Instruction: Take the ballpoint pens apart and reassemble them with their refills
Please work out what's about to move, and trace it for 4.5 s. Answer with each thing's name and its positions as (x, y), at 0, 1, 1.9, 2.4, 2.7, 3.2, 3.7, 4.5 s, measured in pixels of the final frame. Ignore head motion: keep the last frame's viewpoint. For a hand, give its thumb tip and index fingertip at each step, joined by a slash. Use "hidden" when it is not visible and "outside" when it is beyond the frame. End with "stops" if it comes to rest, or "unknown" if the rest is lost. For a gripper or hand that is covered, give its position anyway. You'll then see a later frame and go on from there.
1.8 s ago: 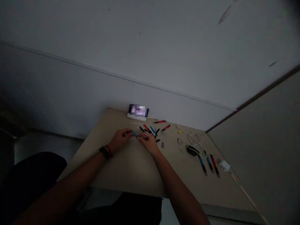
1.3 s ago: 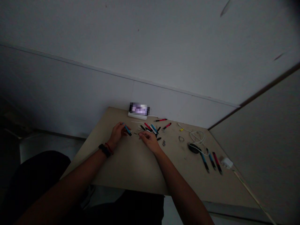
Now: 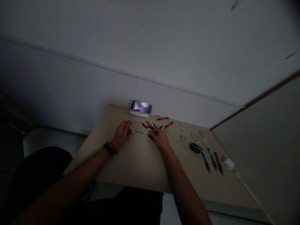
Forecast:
blue pen barrel: (128, 125) (131, 127) (133, 131) (134, 133) (135, 133) (135, 133) (130, 126) (131, 127)
left hand: (130, 123)/(132, 125) (134, 129)/(132, 129) (138, 133)/(138, 131) (138, 135)/(139, 133) (139, 135)/(139, 133) (140, 136)/(140, 134) (132, 126)/(135, 125) (134, 128)/(135, 127)
right hand: (150, 133)/(150, 134) (146, 134)/(146, 134) (144, 132)/(144, 133) (139, 135)/(139, 136) (141, 133)/(142, 134) (140, 134)/(141, 133) (153, 132)/(152, 133) (154, 136)/(153, 136)

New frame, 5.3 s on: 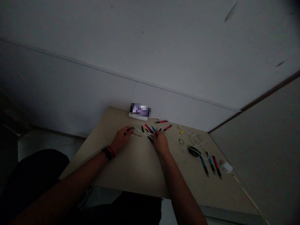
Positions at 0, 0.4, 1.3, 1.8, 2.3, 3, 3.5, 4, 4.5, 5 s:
blue pen barrel: (130, 130) (132, 133) (134, 136) (128, 129) (126, 128) (127, 132) (130, 133) (132, 135) stops
white pen refill: (151, 134) (151, 125) (146, 134) (128, 123) (126, 120) (133, 129) (135, 131) (138, 134) stops
small pen spring: (140, 136) (140, 136) (140, 136) (140, 136) (140, 136) (140, 136) (139, 135) (145, 132) (145, 131) (142, 133)
left hand: (133, 130)/(134, 129) (136, 135)/(137, 134) (139, 139)/(140, 138) (131, 126)/(130, 125) (128, 126)/(128, 123) (133, 130)/(132, 134) (136, 134)/(135, 136) (138, 136)/(136, 138) stops
right hand: (154, 135)/(153, 136) (148, 132)/(147, 129) (139, 139)/(138, 133) (149, 130)/(149, 129) (150, 129)/(148, 133) (140, 137)/(138, 136) (140, 137)/(139, 138) (146, 131)/(144, 130) (145, 131)/(145, 130) (143, 133)/(143, 130)

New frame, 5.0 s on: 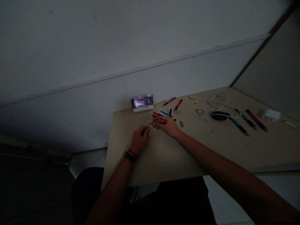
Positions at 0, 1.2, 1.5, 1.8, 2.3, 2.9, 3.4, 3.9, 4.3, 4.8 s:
black pen grip: hidden (163, 121) (156, 120) (158, 122) (161, 120) (152, 128) (154, 128) (155, 129) (152, 128) (152, 129)
small pen spring: (151, 125) (146, 121) (148, 122) (149, 123) (153, 124) hidden hidden hidden hidden hidden
left hand: (150, 129)/(150, 131) (145, 125)/(146, 128) (146, 126)/(147, 129) (148, 126)/(148, 130) (151, 129)/(151, 132) (154, 133)/(153, 132) stops
right hand: (153, 124)/(152, 121) (160, 123)/(159, 123) (157, 120)/(156, 120) (156, 121)/(157, 120) (155, 122)/(156, 122) (152, 127)/(150, 130) (149, 131)/(152, 130) (150, 130)/(157, 133) (152, 128)/(154, 128) (152, 127)/(155, 129)

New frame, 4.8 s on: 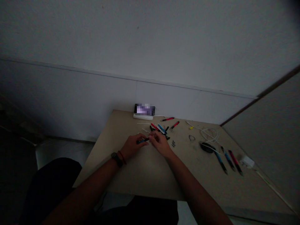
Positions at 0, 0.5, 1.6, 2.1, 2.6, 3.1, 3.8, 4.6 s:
black pen grip: (148, 139) (148, 137) (149, 135) (151, 137) (150, 137) (151, 137) (152, 135) (151, 137)
left hand: (148, 144)/(147, 140) (148, 142)/(147, 138) (147, 140)/(147, 142) (148, 142)/(147, 144) (148, 142)/(146, 144) (148, 142)/(145, 145) (168, 174)/(176, 164) (186, 181)/(180, 164)

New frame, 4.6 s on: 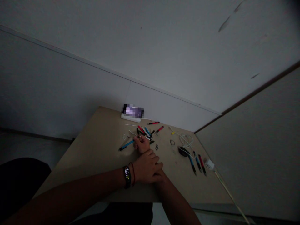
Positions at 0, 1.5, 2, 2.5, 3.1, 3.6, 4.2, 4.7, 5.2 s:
metal pen tip cone: hidden hidden (157, 147) (156, 147) (142, 142) (136, 138) (137, 140) (135, 141) (139, 141)
left hand: (165, 183)/(161, 167) (129, 142)/(131, 139) (131, 143)/(131, 141) (131, 144)/(132, 142) (130, 143)/(131, 141) (130, 142)/(131, 141) (130, 144)/(131, 142) stops
right hand: (134, 136)/(137, 142) (130, 141)/(130, 146) (156, 148)/(156, 147) (155, 148)/(155, 148) (140, 144)/(139, 143) (138, 138)/(138, 137) (138, 140)/(138, 137) (135, 140)/(134, 141) (140, 139)/(137, 141)

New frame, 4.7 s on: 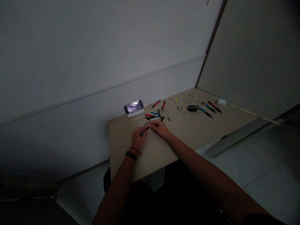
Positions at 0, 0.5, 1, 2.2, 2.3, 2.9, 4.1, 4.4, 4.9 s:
blue pen barrel: (143, 132) (144, 130) (145, 129) (147, 126) stops
black pen grip: (147, 128) (149, 127) (151, 124) stops
metal pen tip cone: (149, 126) (151, 124) (154, 121) stops
left hand: (147, 131)/(147, 129) (148, 130)/(147, 128) (146, 130)/(147, 129) (144, 128)/(146, 127) (144, 128)/(146, 127) (144, 129)/(144, 126) (143, 129)/(145, 127) (143, 128)/(142, 124) (142, 127)/(143, 126)
right hand: (148, 126)/(149, 127) (150, 122)/(151, 125) (154, 120)/(154, 122) (155, 118)/(156, 123) stops

